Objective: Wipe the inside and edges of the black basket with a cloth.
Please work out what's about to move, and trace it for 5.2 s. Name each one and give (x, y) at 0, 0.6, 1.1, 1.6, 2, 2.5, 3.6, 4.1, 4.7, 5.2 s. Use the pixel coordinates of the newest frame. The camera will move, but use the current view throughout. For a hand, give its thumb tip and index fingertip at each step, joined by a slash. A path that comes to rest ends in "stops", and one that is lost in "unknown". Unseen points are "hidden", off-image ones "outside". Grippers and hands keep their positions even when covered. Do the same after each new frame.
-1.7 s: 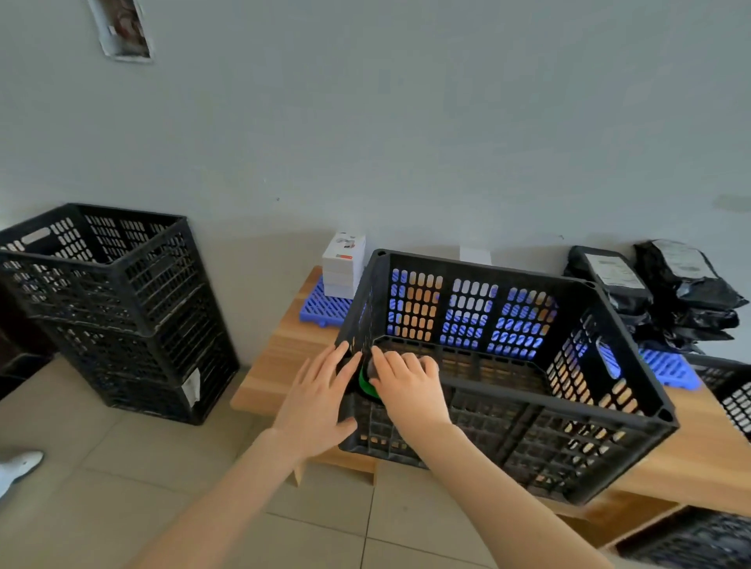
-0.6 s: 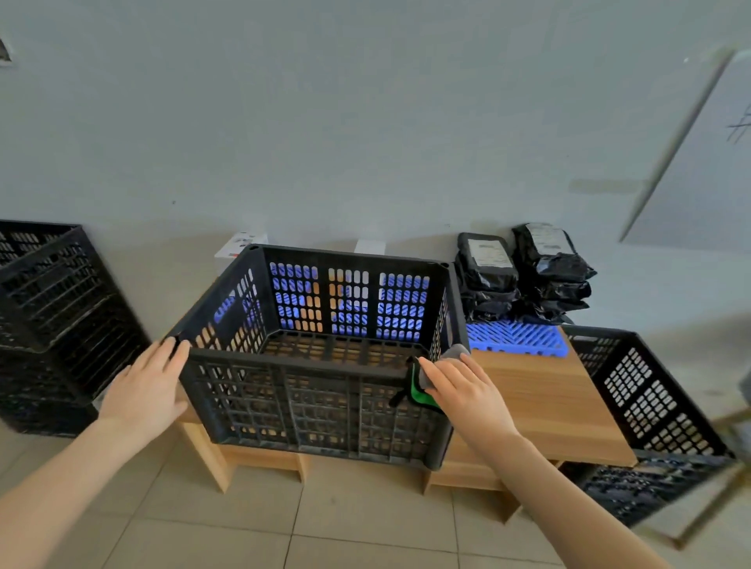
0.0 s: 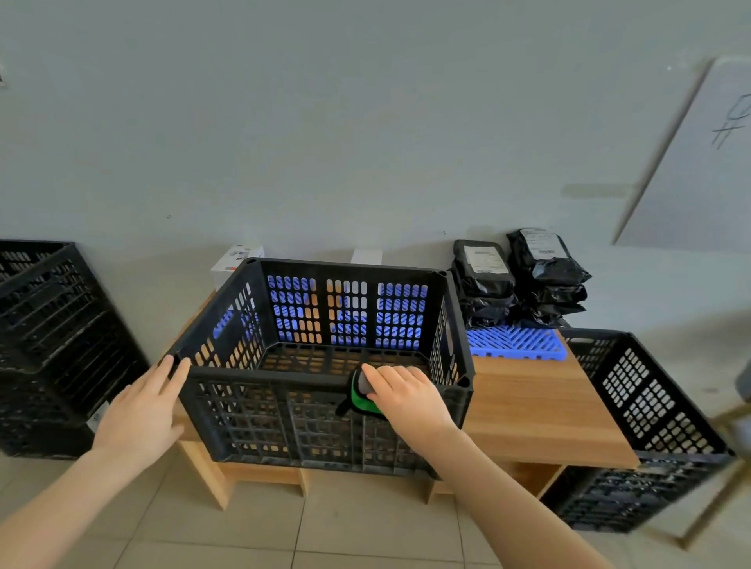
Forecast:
gray and green cloth: (366, 392) (379, 392) (189, 377) (270, 383) (419, 389) (327, 385) (402, 390) (478, 364) (457, 358) (460, 364)
left hand: (185, 425)/(179, 356) (190, 415)/(184, 355) (159, 396)/(159, 340) (165, 416)/(178, 372) (177, 401)/(180, 364) (160, 395)/(167, 351) (194, 399)/(179, 352) (370, 447)/(390, 397) (403, 424)/(410, 380) (431, 376)/(407, 372)
right hand: (371, 394)/(368, 366) (384, 397)/(385, 373) (196, 389)/(197, 363) (280, 390)/(275, 361) (421, 398)/(416, 371) (327, 387)/(329, 364) (407, 404)/(399, 373) (485, 389)/(468, 353) (479, 380)/(452, 367) (478, 377)/(454, 372)

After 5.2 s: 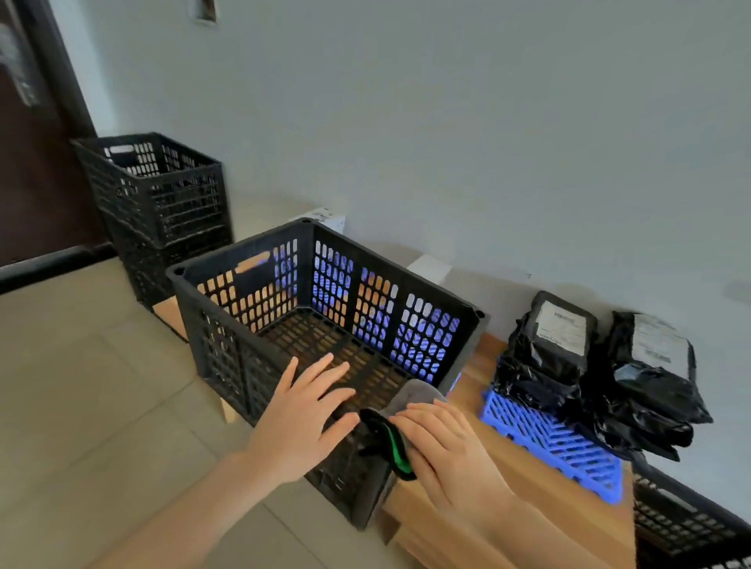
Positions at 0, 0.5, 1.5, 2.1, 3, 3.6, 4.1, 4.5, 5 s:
gray and green cloth: (400, 417) (436, 379) (446, 360) (436, 384) (477, 327) (466, 302) (424, 284) (368, 255) (312, 226)
left hand: (357, 409)/(355, 392) (393, 424)/(377, 387) (390, 419)/(375, 396) (389, 422)/(379, 392) (358, 393)/(360, 364) (298, 295)/(312, 279) (303, 271)/(313, 251) (287, 243)/(297, 221) (275, 224)/(288, 202)
right hand: (409, 443)/(391, 421) (459, 409)/(434, 381) (472, 395)/(447, 355) (459, 412)/(427, 383) (494, 333)/(478, 309) (476, 309)/(467, 306) (427, 284)/(431, 270) (368, 253)/(375, 244) (312, 221)/(319, 212)

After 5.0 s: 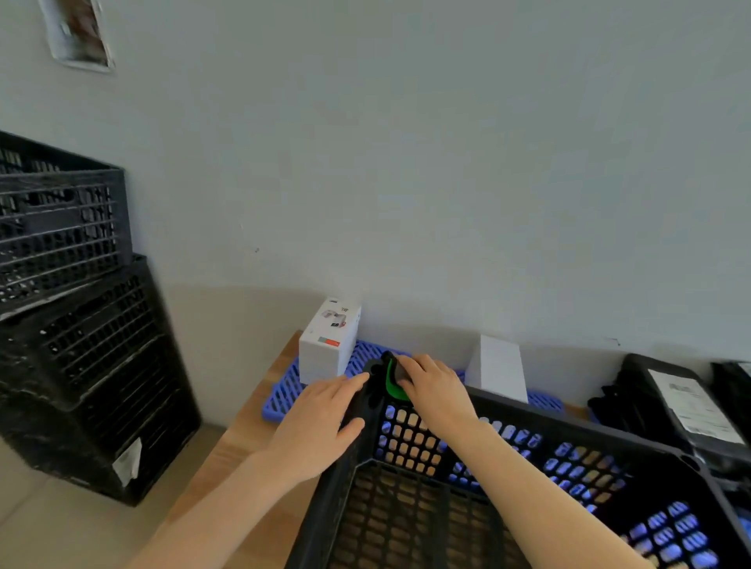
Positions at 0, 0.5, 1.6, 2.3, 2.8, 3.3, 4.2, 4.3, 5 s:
gray and green cloth: (398, 378) (441, 389) (467, 398) (469, 399) (654, 453) (533, 419) (444, 391) (482, 402) (673, 452)
left hand: (366, 411)/(369, 363) (382, 400)/(384, 353) (385, 396)/(392, 350) (411, 406)/(410, 358) (419, 405)/(417, 363) (416, 407)/(420, 359) (403, 392)/(415, 347) (409, 394)/(418, 351) (421, 402)/(421, 360)
right hand: (399, 374)/(396, 350) (444, 387)/(440, 364) (471, 408)/(474, 386) (476, 398)/(471, 373) (661, 455)/(645, 421) (538, 415)/(528, 386) (450, 388)/(444, 360) (487, 399)/(480, 370) (685, 469)/(687, 429)

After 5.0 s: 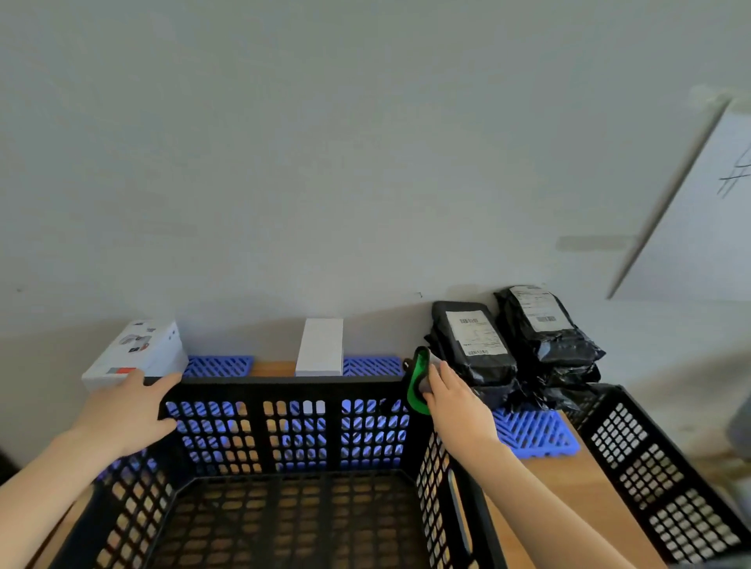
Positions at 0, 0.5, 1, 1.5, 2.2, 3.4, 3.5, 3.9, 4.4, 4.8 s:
gray and green cloth: (421, 380) (396, 384) (191, 388) (143, 376) (121, 387) outside outside outside outside outside
left hand: (183, 408)/(187, 364) (156, 396)/(176, 361) (124, 414)/(143, 370) (80, 443)/(80, 381) (79, 443)/(67, 385) outside outside outside outside outside
right hand: (428, 392)/(431, 357) (397, 382)/(389, 360) (193, 378)/(191, 356) (139, 435)/(106, 399) (107, 423)/(82, 394) outside outside outside outside outside

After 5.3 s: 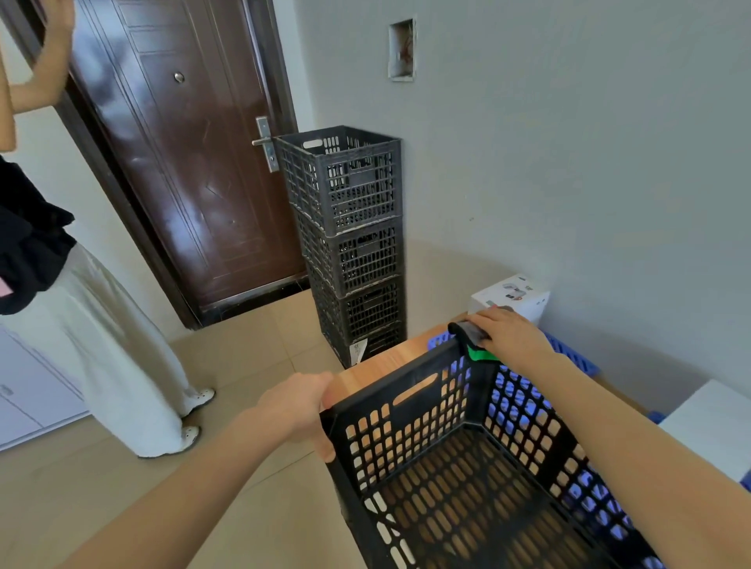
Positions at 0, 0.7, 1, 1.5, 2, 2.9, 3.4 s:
gray and green cloth: (475, 338) (452, 346) (475, 338) (476, 298) (373, 384) (533, 354) outside
left hand: (334, 439)/(334, 396) (336, 448)/(337, 403) (334, 467)/(334, 395) (345, 463)/(338, 388) (347, 460)/(329, 415) (377, 432)/(406, 362) (458, 388)/(486, 344)
right hand: (477, 336)/(466, 317) (423, 364)/(409, 354) (470, 344)/(460, 315) (478, 288)/(478, 297) (350, 414)/(339, 395) (539, 362)/(533, 333) outside

